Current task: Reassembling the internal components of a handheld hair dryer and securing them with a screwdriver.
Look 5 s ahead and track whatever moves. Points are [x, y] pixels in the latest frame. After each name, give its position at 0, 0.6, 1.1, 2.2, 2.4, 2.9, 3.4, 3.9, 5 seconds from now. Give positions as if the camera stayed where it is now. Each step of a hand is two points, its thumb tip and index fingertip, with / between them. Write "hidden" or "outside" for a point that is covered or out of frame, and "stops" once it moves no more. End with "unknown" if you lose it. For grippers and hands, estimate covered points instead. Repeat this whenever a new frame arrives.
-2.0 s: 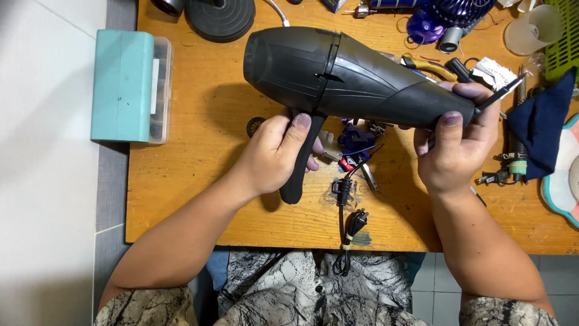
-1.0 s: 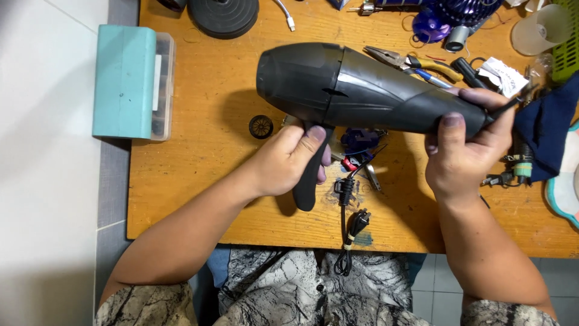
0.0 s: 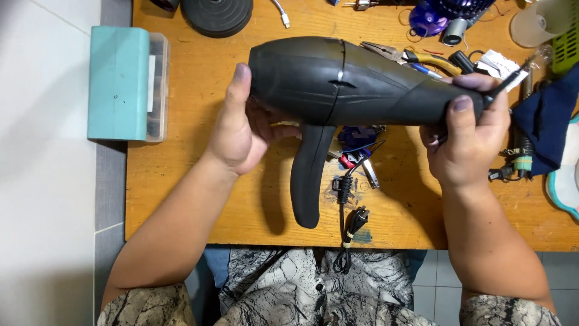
black hair dryer housing: [348, 89] [349, 118] [345, 125] [293, 40] [327, 50] [313, 40] [276, 59] [265, 74] [265, 74]
slim black screwdriver: [502, 87] [488, 83] [490, 99] [500, 107] [499, 95] [442, 97] [411, 114] [391, 125] [385, 124]
blue motor and heater assembly with power cord: [356, 139] [356, 139] [356, 139] [356, 139] [356, 139] [356, 139] [356, 139] [372, 139] [361, 149]
left hand: [241, 68]/[293, 71] [278, 97]/[287, 84] [278, 107]/[284, 92] [271, 108]/[288, 100] [275, 115]/[264, 75] [278, 74]/[264, 47] [288, 65]/[267, 48] [339, 178]/[360, 135] [363, 150]/[365, 124]
right hand: [462, 100]/[461, 86] [457, 90]/[447, 88] [451, 103]/[450, 102] [529, 94]/[500, 74] [502, 99]/[480, 85] [441, 111]/[421, 91] [404, 126]/[408, 136] [390, 137]/[381, 108] [382, 134]/[381, 123]

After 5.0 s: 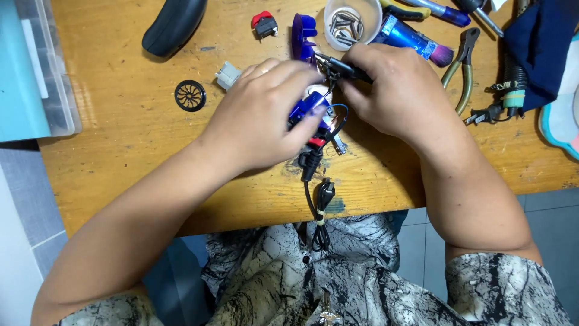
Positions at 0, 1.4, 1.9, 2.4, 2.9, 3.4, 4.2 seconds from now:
black hair dryer housing: [175, 24] [175, 24] outside [192, 4] [149, 37] [112, 61] [96, 61]
slim black screwdriver: [348, 70] [373, 48] [371, 60] [325, 145] [303, 150] [287, 160] [277, 149]
left hand: [320, 109]/[321, 75] [258, 55]/[265, 54] [245, 36]/outside [274, 83]/[280, 73] [253, 93]/[254, 84] [207, 96]/[223, 84] [181, 100]/[212, 82]
right hand: [346, 84]/[343, 70] [358, 56]/[366, 45] [351, 67]/[360, 59] [313, 143]/[306, 131] [282, 146]/[279, 143] [281, 156]/[269, 137] [295, 149]/[276, 121]

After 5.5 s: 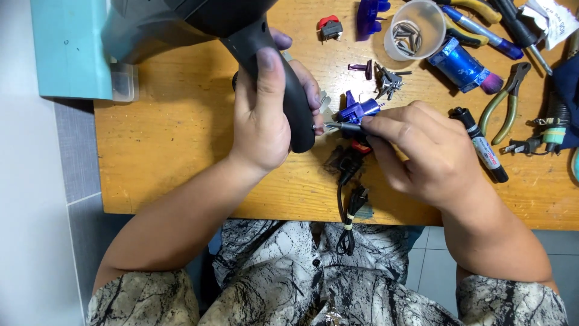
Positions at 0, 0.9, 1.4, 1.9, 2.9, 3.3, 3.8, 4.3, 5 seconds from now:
black hair dryer housing: [204, 23] [218, 23] [257, 24] [278, 27] [287, 30] [291, 32] [296, 34] [302, 33] [260, 8]
slim black screwdriver: [357, 129] [350, 131] [355, 137] [357, 140] [356, 141] [355, 145] [354, 146] [354, 147] [415, 69]
left hand: [267, 55]/[287, 49] [287, 57]/[293, 47] [315, 70]/[311, 55] [322, 72]/[320, 64] [326, 74]/[320, 68] [327, 75]/[321, 70] [330, 78]/[323, 69] [335, 81]/[326, 70] [310, 55]/[307, 59]
right hand: [373, 129]/[371, 121] [379, 130]/[360, 122] [372, 135]/[367, 124] [368, 141]/[374, 129] [362, 142]/[370, 129] [364, 144]/[375, 141] [363, 148]/[368, 138] [354, 152]/[374, 147] [423, 78]/[421, 67]

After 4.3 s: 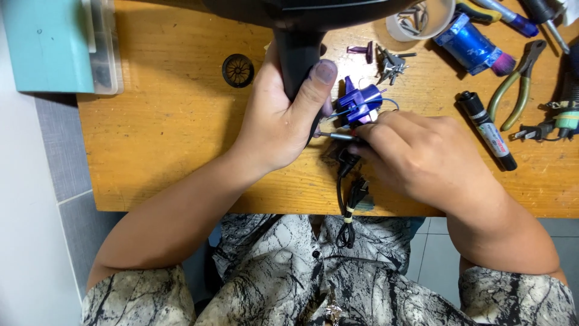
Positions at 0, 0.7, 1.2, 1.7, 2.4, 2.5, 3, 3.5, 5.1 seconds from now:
black hair dryer housing: [294, 14] outside outside outside outside outside outside [266, 17] [284, 39]
slim black screwdriver: [355, 139] [422, 52] [417, 47] [409, 67] hidden hidden hidden [412, 111] [370, 108]
left hand: [332, 69]/[322, 55] [303, 40]/[302, 43] [306, 37]/[302, 44] [301, 38]/[300, 43] [306, 43]/[306, 43] [305, 43]/[307, 41] [338, 80]/[323, 94] [354, 102]/[351, 94] [355, 109]/[353, 96]
right hand: [355, 144]/[376, 138] [429, 61]/[427, 49] [430, 50]/[418, 33] [415, 70]/[405, 47] [401, 67]/[404, 58] [408, 65]/[409, 61] [430, 51]/[422, 36] [367, 127]/[397, 68] [385, 122]/[373, 93]

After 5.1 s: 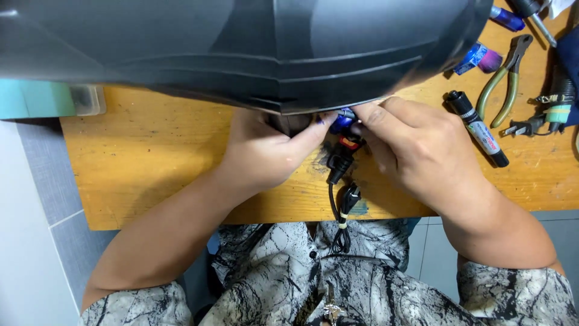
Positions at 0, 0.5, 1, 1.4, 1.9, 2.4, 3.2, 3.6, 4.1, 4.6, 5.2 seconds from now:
black hair dryer housing: [262, 53] [173, 23] [186, 27] [232, 24] [237, 25] [234, 20] outside outside outside outside outside
slim black screwdriver: [355, 116] [338, 128] [335, 130] [336, 135] [349, 137] [347, 135] [346, 136] [351, 139] [347, 137] [357, 140] [355, 119]
left hand: [338, 118]/[337, 104] [290, 68]/[267, 36] [298, 74]/[275, 39] [317, 88]/[295, 53] [318, 89]/[296, 54] [315, 87]/[296, 54] [317, 84]/[298, 64] [319, 84]/[301, 61] [321, 88]/[302, 64] [320, 84]/[301, 59] [292, 57]/[275, 38]
right hand: [371, 128]/[356, 101] [362, 119]/[350, 112] [359, 122]/[346, 115] [365, 126]/[350, 118] [355, 141]/[365, 121] [358, 137]/[372, 130] [354, 145]/[355, 134] [352, 152]/[362, 138] [355, 149]/[363, 140] [369, 157]/[362, 130] [369, 123]/[373, 117]

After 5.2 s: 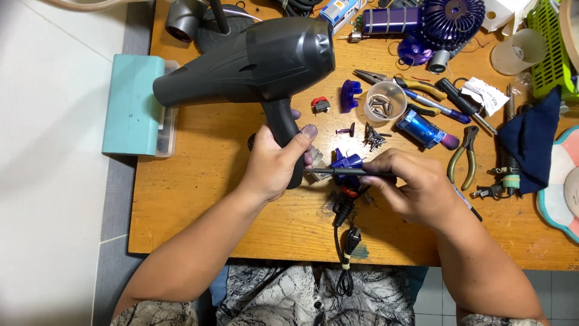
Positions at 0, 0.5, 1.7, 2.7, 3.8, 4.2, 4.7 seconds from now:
black hair dryer housing: [258, 69] [273, 73] [275, 72] [282, 76] [295, 182] [287, 90] [291, 121]
slim black screwdriver: [355, 172] [352, 177] [349, 180] [349, 182] [352, 188] [353, 190] [343, 190]
left hand: [313, 128]/[301, 117] [322, 138]/[311, 125] [322, 140]/[311, 126] [327, 144]/[315, 129] [338, 173]/[338, 159] [336, 165]/[328, 151] [333, 177]/[333, 161]
right hand: [365, 175]/[368, 171] [372, 170]/[380, 182] [362, 187]/[365, 185] [353, 189]/[358, 181] [374, 204]/[362, 200] [350, 198]/[353, 185] [357, 198]/[356, 191]

